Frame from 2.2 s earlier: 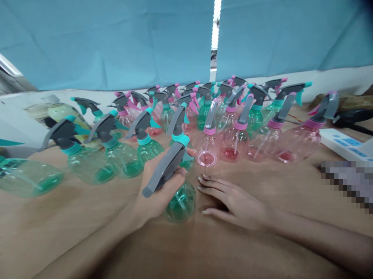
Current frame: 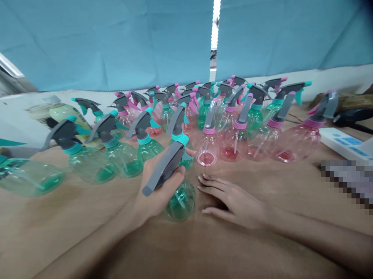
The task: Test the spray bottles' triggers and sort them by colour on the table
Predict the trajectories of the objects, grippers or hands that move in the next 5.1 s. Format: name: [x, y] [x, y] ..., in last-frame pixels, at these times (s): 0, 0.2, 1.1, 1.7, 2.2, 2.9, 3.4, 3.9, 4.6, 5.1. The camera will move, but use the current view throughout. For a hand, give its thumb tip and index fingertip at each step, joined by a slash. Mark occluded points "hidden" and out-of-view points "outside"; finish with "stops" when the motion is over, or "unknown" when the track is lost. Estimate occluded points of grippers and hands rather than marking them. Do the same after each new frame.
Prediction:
left hand: [183, 167]/[193, 153] [183, 168]/[192, 157] [184, 166]/[191, 154] [182, 172]/[193, 154] [182, 170]/[192, 157] [182, 171]/[190, 162] [187, 171]/[196, 145] [195, 179]/[200, 153] [192, 178]/[199, 151] [191, 173]/[193, 159]

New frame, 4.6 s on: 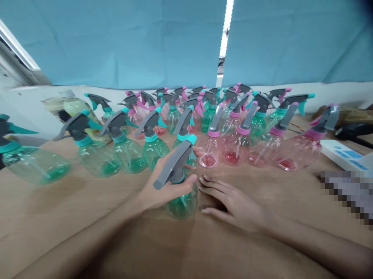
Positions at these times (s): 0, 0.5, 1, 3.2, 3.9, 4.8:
green spray bottle with grey trigger head: [180, 186] [181, 186] hidden hidden [59, 156] [59, 156]
green spray bottle with grey trigger head: [93, 150] [93, 150] [93, 150] [88, 162] [87, 165] [106, 263]
left hand: [195, 176]/[204, 151] [195, 171]/[197, 158] unknown
right hand: [205, 214]/[197, 186] [205, 214]/[197, 186] [204, 214]/[197, 187] [72, 172]/[97, 142] [77, 174]/[98, 156] outside/[120, 220]

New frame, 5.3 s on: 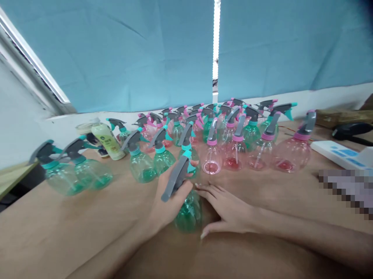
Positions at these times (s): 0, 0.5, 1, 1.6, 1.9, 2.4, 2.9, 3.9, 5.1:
green spray bottle with grey trigger head: [185, 201] [188, 190] [189, 188] [188, 189] [189, 189] [189, 188] [189, 187] [189, 187] hidden
left hand: [191, 181]/[198, 162] [192, 176]/[200, 162] [195, 176]/[202, 169] [195, 175]/[201, 163] [194, 176]/[197, 172] [194, 176]/[198, 170] [194, 176]/[201, 162] [195, 175]/[204, 163] unknown
right hand: [202, 242]/[194, 192] [203, 235]/[194, 188] [202, 227]/[194, 187] [204, 226]/[194, 188] stops

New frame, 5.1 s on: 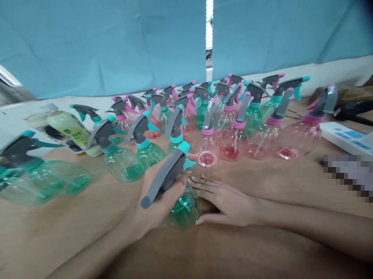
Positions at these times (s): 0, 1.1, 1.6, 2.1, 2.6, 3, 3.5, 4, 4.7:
green spray bottle with grey trigger head: hidden [180, 195] [180, 195] [178, 195] [177, 200] [142, 222] [88, 235] [73, 204] [88, 174]
right hand: [199, 228]/[188, 188] [199, 229]/[188, 189] [200, 228]/[187, 188] [199, 228]/[187, 189] [194, 236]/[184, 179] [153, 268]/[147, 196] outside/[97, 211] [107, 208]/[107, 174] [100, 176]/[121, 139]

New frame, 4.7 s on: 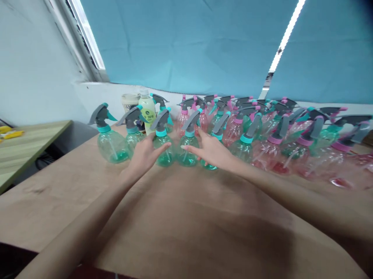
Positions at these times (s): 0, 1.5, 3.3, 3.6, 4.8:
green spray bottle with grey trigger head: [163, 144] [162, 136] stops
green spray bottle with grey trigger head: [189, 144] [188, 155] [247, 176] stops
left hand: [170, 142]/[163, 138] [163, 154]/[153, 138] [261, 157]/[267, 158] unknown
right hand: [184, 147]/[194, 124] [180, 162]/[193, 146] [263, 203]/[248, 176] [263, 202]/[248, 177] [263, 199]/[249, 177]

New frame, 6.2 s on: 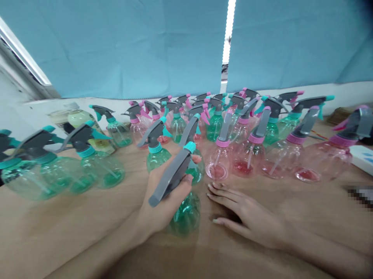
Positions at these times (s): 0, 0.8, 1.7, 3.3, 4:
left hand: [191, 178]/[199, 164] [190, 177]/[197, 164] [185, 182]/[194, 176] [187, 177]/[193, 178] [186, 179]/[190, 183]

